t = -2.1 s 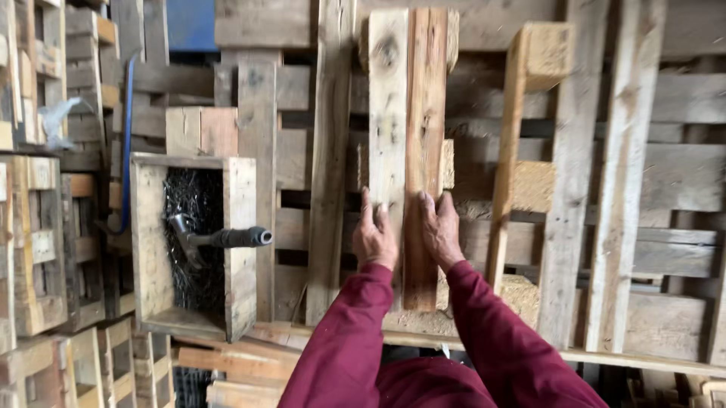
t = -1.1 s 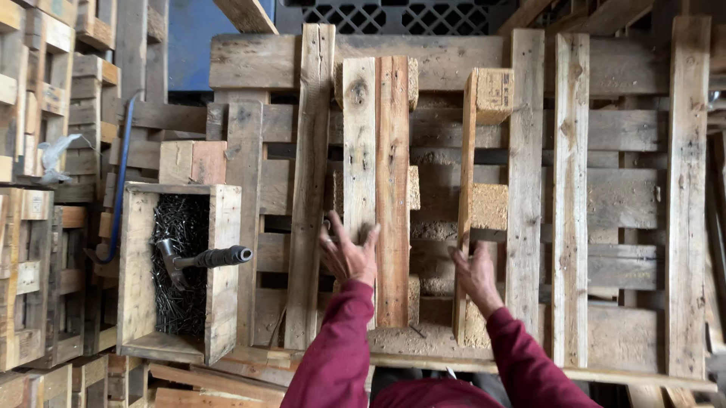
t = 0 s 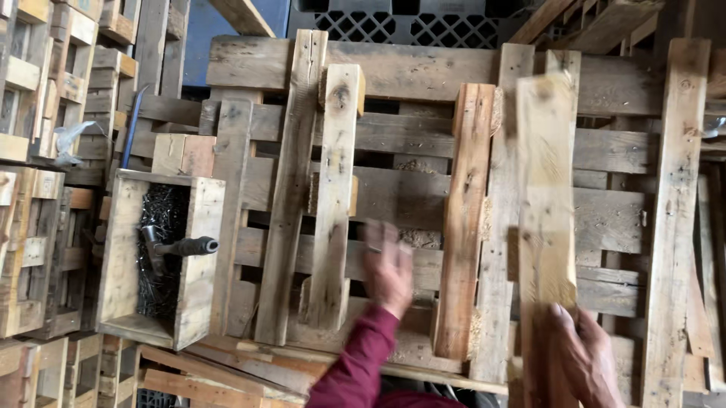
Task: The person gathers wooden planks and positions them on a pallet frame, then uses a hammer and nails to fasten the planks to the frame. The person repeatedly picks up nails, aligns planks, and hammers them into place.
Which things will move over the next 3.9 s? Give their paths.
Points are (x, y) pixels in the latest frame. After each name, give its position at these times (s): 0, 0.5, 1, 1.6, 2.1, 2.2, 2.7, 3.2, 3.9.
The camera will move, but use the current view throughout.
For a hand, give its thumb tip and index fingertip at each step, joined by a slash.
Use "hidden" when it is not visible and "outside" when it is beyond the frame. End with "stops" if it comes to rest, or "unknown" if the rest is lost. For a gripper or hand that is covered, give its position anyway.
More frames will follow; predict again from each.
yellowish pallet runner with blocks: (548, 244) (395, 200) (400, 206) (511, 248) (419, 184) (421, 186) (401, 195) (379, 195) (374, 194)
left hand: (404, 243)/(389, 217) (342, 213)/(324, 194) (343, 212)/(326, 195) (342, 205)/(326, 190) (342, 215)/(322, 196) (342, 214)/(322, 195) (341, 212)/(321, 194) (342, 214)/(322, 198) (334, 199)/(314, 181)
right hand: (556, 307)/(553, 306) (388, 237)/(393, 246) (401, 242)/(402, 251) (526, 219)/(551, 202) (410, 199)/(444, 180) (412, 229)/(440, 222) (393, 236)/(391, 241) (377, 229)/(382, 234) (373, 240)/(379, 252)

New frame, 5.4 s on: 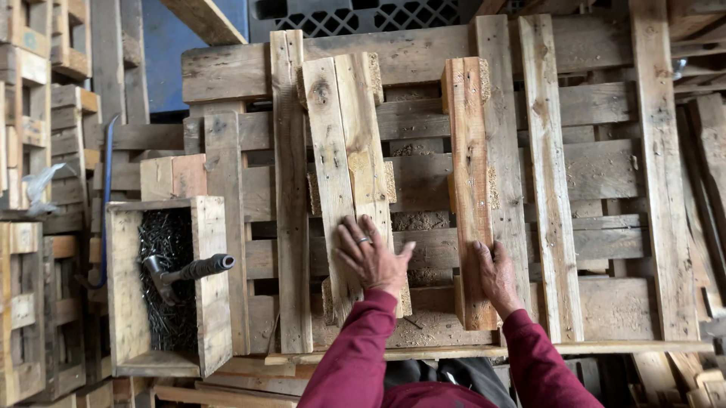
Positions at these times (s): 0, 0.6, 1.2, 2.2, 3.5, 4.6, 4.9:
whitish knotted pallet runner with blocks: (334, 187) (364, 198) stops
reddish pallet runner with blocks: (472, 190) (502, 202) (539, 270) (433, 208) (437, 210) (484, 217) (484, 217)
yellowish pallet runner with blocks: (369, 181) (425, 207) (480, 206) (468, 208) (474, 209) (321, 199) (291, 228)
left hand: (411, 245)/(357, 217) (444, 275)/(429, 244) (483, 277)/(452, 255) (443, 247)/(425, 256) (428, 239)/(398, 234) (282, 322)/(270, 318) (296, 367)/(311, 356)
right hand: (478, 241)/(487, 238) (518, 250)/(514, 257) (591, 262)/(588, 247) (477, 264)/(480, 259) (477, 254)/(474, 244) (334, 223)/(330, 218) (309, 248)/(312, 230)

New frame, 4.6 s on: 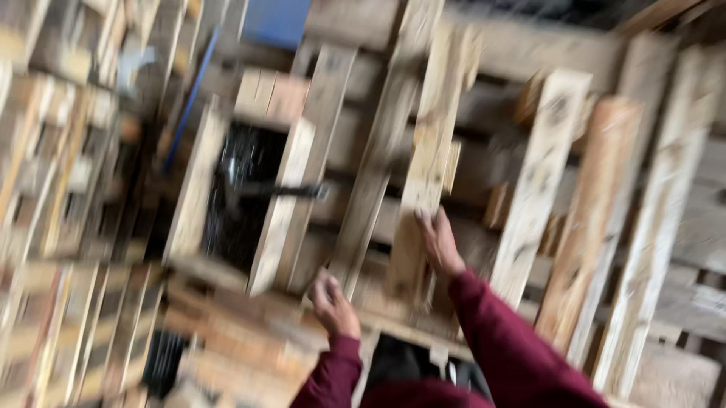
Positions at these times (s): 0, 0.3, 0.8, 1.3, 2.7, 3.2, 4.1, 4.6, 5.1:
whitish knotted pallet runner with blocks: (533, 198) (533, 198) (533, 198) (563, 234) (591, 269) (583, 235) (572, 257) (574, 267) (574, 267)
reddish pallet runner with blocks: (584, 227) (584, 227) (584, 227) (568, 259) outside outside outside outside outside
yellowish pallet runner with blocks: (429, 170) (397, 185) (402, 208) (428, 193) stops
left hand: (332, 276)/(320, 268) (327, 322)/(340, 317) (351, 313)/(321, 298) (514, 247)/(488, 217) (580, 282)/(546, 242) unknown
right hand: (421, 199)/(414, 193) (387, 215)/(390, 198) (410, 264)/(411, 256) (553, 283)/(548, 282) outside (633, 332)/(626, 317) (546, 397)/(557, 388) (521, 406)/(533, 392) outside

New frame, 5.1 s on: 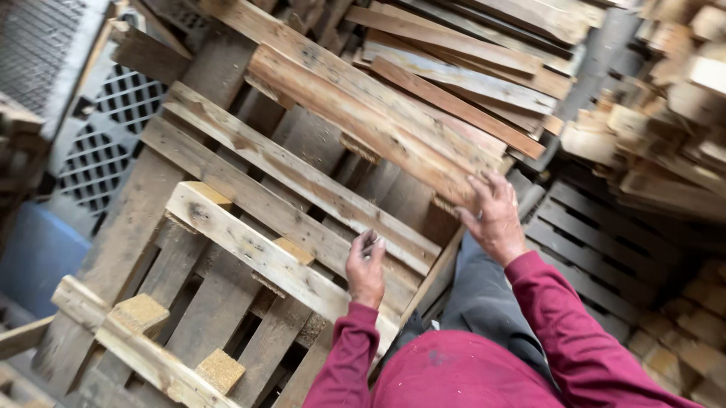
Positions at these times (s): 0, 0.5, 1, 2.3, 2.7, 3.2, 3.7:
reddish pallet runner with blocks: (369, 127) (367, 117) (393, 165) stops
rough pale tan plank: hidden hidden hidden hidden (496, 89) (445, 137) (455, 132)
left hand: (381, 240)/(368, 228) (381, 157)/(347, 161) (487, 128)/(465, 111) (616, 192)/(603, 189) (544, 162)/(533, 163) (497, 166)/(486, 177) (504, 154)/(488, 164)
right hand: (460, 214)/(470, 181) (453, 217)/(443, 176) (619, 200)/(622, 204) (571, 138)/(568, 142) (553, 87)/(550, 100) (523, 191)/(514, 182) (520, 130)/(538, 116)

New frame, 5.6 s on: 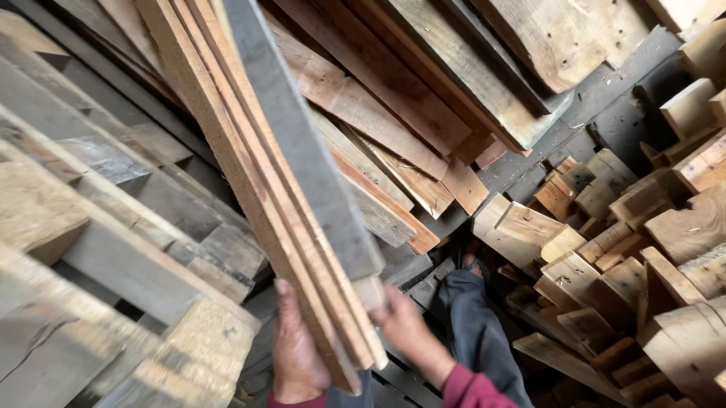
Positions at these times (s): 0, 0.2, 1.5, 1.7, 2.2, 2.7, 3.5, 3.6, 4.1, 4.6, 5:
smooth pinkish plank: hidden hidden (397, 400) outside outside outside hidden hidden hidden outside outside
rough pale tan plank: (244, 181) (219, 216) (324, 361) (321, 406) outside outside hidden hidden outside outside outside
salmon-colored sawn plank: (270, 181) (242, 208) (350, 353) (349, 398) outside outside hidden hidden outside outside outside
weathered gray plank: (301, 136) (288, 141) (325, 249) (325, 249) (325, 249) (325, 249) (325, 249) (325, 249) (325, 249) hidden hidden
left hand: (279, 287)/(321, 269) (243, 312)/(310, 293) outside outside outside outside unknown
right hand: (371, 298)/(372, 278) (369, 295)/(373, 283) outside/(446, 404) outside outside outside outside unknown

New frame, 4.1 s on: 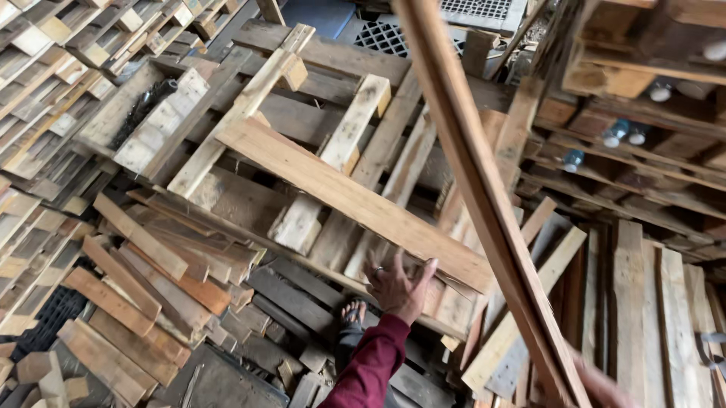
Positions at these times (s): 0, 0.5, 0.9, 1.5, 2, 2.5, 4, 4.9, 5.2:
smooth pinkish plank: (499, 215) (340, 126) (331, 140) (386, 103) (359, 96) (361, 90) (375, 94) stops
rough orange-tan plank: (488, 221) (309, 85) (313, 69) stops
rough pale tan plank: (357, 204) (335, 190) (339, 199) (335, 193) (332, 197) (329, 193) (338, 203) (355, 142) (360, 151)
salmon-colored sawn plank: (361, 195) (303, 163) (300, 169) (296, 170) (299, 177) (301, 176) (300, 176) (344, 176) (326, 249)
left hand: (428, 267)/(398, 253) (345, 199)/(331, 183) (355, 176)/(346, 163) (351, 188)/(345, 157) (355, 196)/(347, 166) (354, 190)/(347, 163) (355, 189)/(357, 165) (291, 188)/(309, 146) (280, 254)/(305, 213)
right hand: (555, 364)/(548, 306) (406, 169)/(409, 142) (401, 177)/(409, 157) (436, 152)/(436, 136) (447, 145)/(446, 140) (402, 146)/(406, 116) (357, 193)/(360, 182) (385, 180)/(373, 190) (443, 334)/(440, 319)

